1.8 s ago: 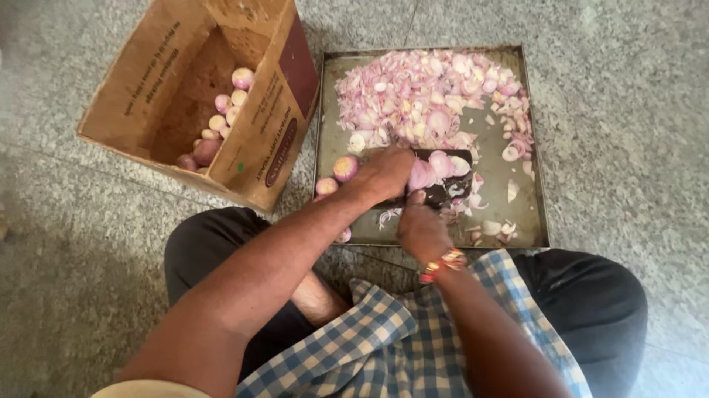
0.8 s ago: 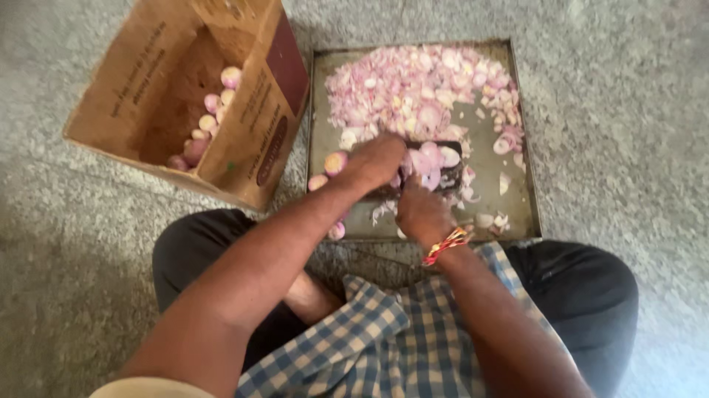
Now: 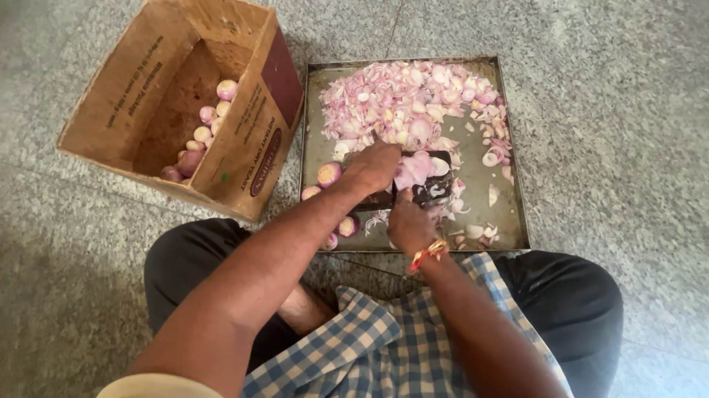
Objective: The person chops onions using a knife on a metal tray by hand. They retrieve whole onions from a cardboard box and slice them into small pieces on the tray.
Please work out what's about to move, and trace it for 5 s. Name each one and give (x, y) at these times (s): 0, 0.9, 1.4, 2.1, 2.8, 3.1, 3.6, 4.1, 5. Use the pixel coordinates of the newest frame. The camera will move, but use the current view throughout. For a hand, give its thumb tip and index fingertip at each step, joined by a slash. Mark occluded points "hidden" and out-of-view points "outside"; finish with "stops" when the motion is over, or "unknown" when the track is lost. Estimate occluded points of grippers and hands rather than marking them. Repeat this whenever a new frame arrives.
black kitchen knife: (391, 180) (386, 171) (391, 176) (389, 172) (433, 163) (421, 188) (403, 178) (395, 182) (387, 179)
partly sliced red onion: (398, 169) (397, 168) (399, 166) (405, 168) (446, 152) (485, 143) hidden hidden hidden
peeled red onion: (329, 175) (329, 175) (329, 175) (329, 175) (353, 175) (364, 175) (382, 175) (379, 176) (383, 180)
left hand: (393, 165)/(392, 164) (388, 162)/(389, 164) (388, 156)/(390, 159) (387, 164)/(387, 169) (345, 172)/(345, 144) (335, 184)/(332, 163) (388, 189)/(376, 153) (377, 179)/(378, 180) (374, 179)/(376, 179)
right hand: (397, 220)/(411, 192) (393, 209)/(403, 191) (399, 220)/(409, 199) (396, 213)/(408, 190) (450, 207)/(457, 196) (433, 238)/(448, 208) (410, 235)/(437, 206) (409, 207)/(417, 227) (393, 212)/(401, 190)

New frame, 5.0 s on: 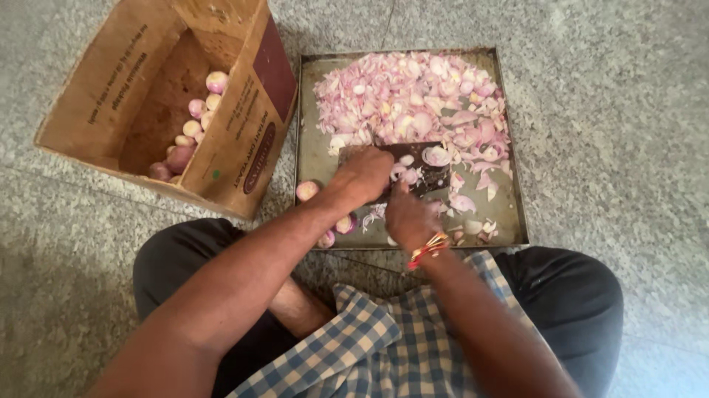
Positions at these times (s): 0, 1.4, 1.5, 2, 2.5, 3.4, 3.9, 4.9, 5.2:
black kitchen knife: (389, 171) (408, 159) (400, 161) (393, 165) (392, 170) (387, 166) (387, 174) (400, 169) (399, 175)
left hand: (376, 171)/(378, 171) (378, 172)/(382, 147) (378, 168)/(383, 154) (381, 164)/(383, 166) (381, 168)/(385, 166) (381, 167)/(384, 166) (381, 164)/(382, 163) (386, 160)/(386, 160) (390, 162)/(388, 162)
right hand: (395, 205)/(404, 182) (424, 210)/(435, 189) (415, 210)/(423, 195) (411, 213)/(418, 192) (404, 203)/(414, 183) (395, 203)/(403, 187) (389, 204)/(403, 176) (412, 209)/(419, 199) (408, 221)/(416, 202)

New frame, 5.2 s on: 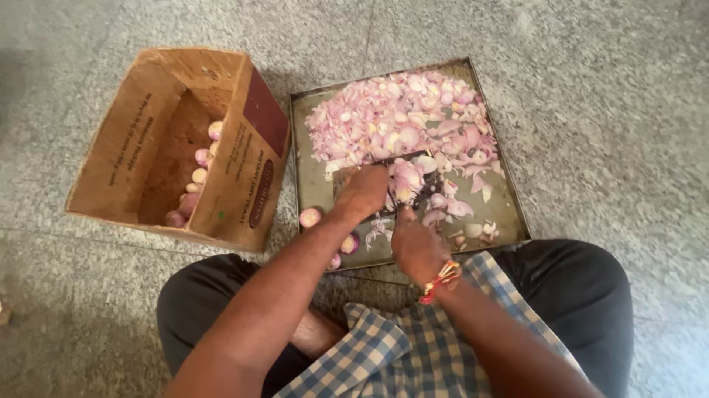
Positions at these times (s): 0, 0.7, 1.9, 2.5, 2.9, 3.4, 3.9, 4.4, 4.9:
black kitchen knife: (391, 193) (378, 184) (384, 193) (414, 163) (410, 185) (360, 223) (396, 201) (385, 198) (381, 213)
dark wooden cutting block: (387, 185) (387, 185) (387, 185) (384, 187) (383, 196) stops
peeled red onion: (387, 184) (384, 182) (385, 180) (428, 164) (447, 166) hidden hidden hidden hidden
peeled red onion: (305, 233) (305, 233) (305, 233) hidden hidden hidden (373, 197) (374, 203) (377, 207)
left hand: (381, 183)/(380, 183) (376, 184)/(377, 182) (377, 180)/(382, 175) (356, 227)/(354, 161) (355, 238)/(360, 169) (316, 250)/(311, 233) (366, 212)/(367, 182) (365, 208)/(371, 194) (373, 202)/(375, 203)
right hand: (406, 236)/(411, 217) (392, 215)/(396, 181) (395, 233)/(402, 209) (433, 210)/(439, 192) (425, 241)/(436, 221) (396, 275)/(399, 245) (411, 254)/(422, 231) (406, 254)/(410, 238) (393, 233)/(396, 219)

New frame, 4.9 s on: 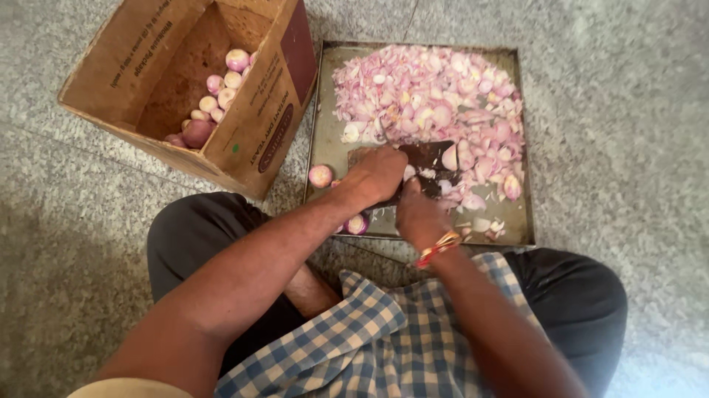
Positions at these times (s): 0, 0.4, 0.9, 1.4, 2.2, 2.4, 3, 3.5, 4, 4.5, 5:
black kitchen knife: (400, 181) (399, 166) (391, 161) (390, 158) (406, 155) (411, 166) (400, 169) (395, 160) (395, 161) (395, 164) (384, 147)
peeled red onion: (395, 175) (391, 174) (395, 169) (397, 167) (395, 160) (396, 159) (394, 167) (397, 165) (400, 163) stops
left hand: (394, 169)/(394, 170) (387, 170)/(388, 167) (385, 173)/(391, 163) (389, 171)/(388, 166) (384, 163)/(388, 155) (387, 158)/(388, 157) (385, 170)/(387, 159) (387, 167)/(393, 165) (389, 159)/(392, 162) (382, 163)/(386, 158) (392, 160)/(394, 160)
right hand: (409, 205)/(413, 191) (413, 214)/(422, 193) (398, 215)/(411, 187) (398, 205)/(407, 188) (419, 208)/(426, 188) (436, 222)/(439, 205) (412, 217)/(416, 208) (407, 202)/(414, 187) (403, 203)/(410, 185) (408, 211)/(417, 179) (393, 206)/(408, 175)

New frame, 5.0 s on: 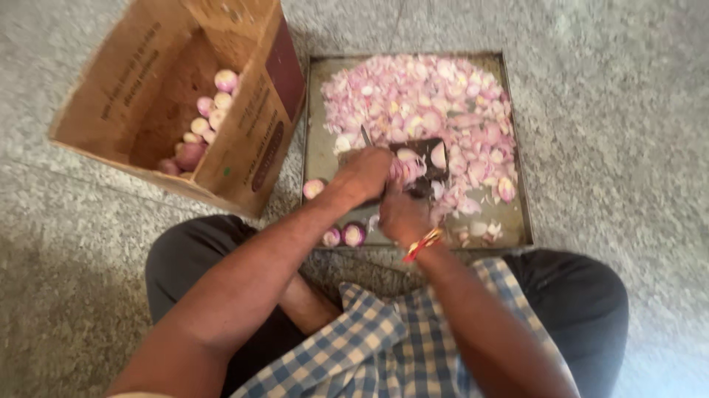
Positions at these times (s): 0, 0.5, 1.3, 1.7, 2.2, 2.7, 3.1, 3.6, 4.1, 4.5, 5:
black kitchen knife: (377, 160) (384, 159) (398, 177) (392, 162) (396, 173) (382, 156) (385, 177) (448, 135) (435, 167) (388, 200) (401, 195)
peeled red onion: (389, 171) (397, 167) (396, 161) (399, 160) (398, 162) (396, 161) (402, 162) (474, 142) hidden hidden hidden
peeled red onion: (314, 189) (314, 189) (314, 189) (314, 189) (314, 189) (314, 189) (314, 189) (314, 189) (314, 189) (343, 190) (382, 192)
left hand: (385, 173)/(386, 172) (391, 165)/(389, 166) (390, 151)/(393, 155) (392, 152)/(392, 157) (388, 157)/(392, 157) (388, 161)/(396, 153) (366, 158)/(369, 155) (377, 208)/(392, 134) (355, 192)/(345, 150) (324, 189)/(324, 175) (379, 198)/(377, 174)
right hand: (389, 217)/(402, 186) (393, 209)/(410, 180) (408, 216)/(423, 192) (399, 206)/(409, 187) (402, 218)/(416, 189) (395, 202)/(404, 183) (398, 214)/(402, 196) (463, 190)/(472, 169) (446, 233)/(463, 209) (417, 255)/(425, 227) (409, 244)/(424, 225)

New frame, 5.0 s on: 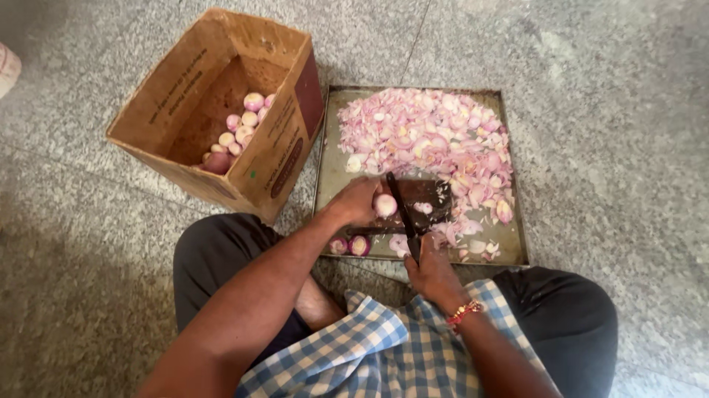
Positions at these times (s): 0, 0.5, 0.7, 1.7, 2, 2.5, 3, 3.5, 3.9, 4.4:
black kitchen knife: (402, 210) (401, 214) (394, 206) (391, 194) (385, 187) (381, 187) (395, 204) (387, 183) stops
peeled red onion: (384, 205) (386, 201) (388, 204) (391, 198) (388, 195) (390, 198) (388, 200) (394, 192) (394, 191) (396, 176)
left hand: (381, 212)/(381, 190) (385, 202)/(386, 204) (385, 203)/(387, 205) (388, 206)/(391, 206) (383, 203)/(388, 202) (384, 201)/(387, 199) (384, 196)/(385, 192) (388, 192)/(389, 193) (396, 168)/(396, 167) (391, 168)/(394, 167)
right hand: (408, 255)/(422, 239) (425, 260)/(428, 242) (403, 227)/(409, 231) (403, 235)/(409, 225) (400, 236)/(408, 220) (390, 235)/(401, 221) (417, 245)/(421, 233) (405, 231)/(410, 220) (397, 181)/(407, 160) (398, 207)/(404, 189)

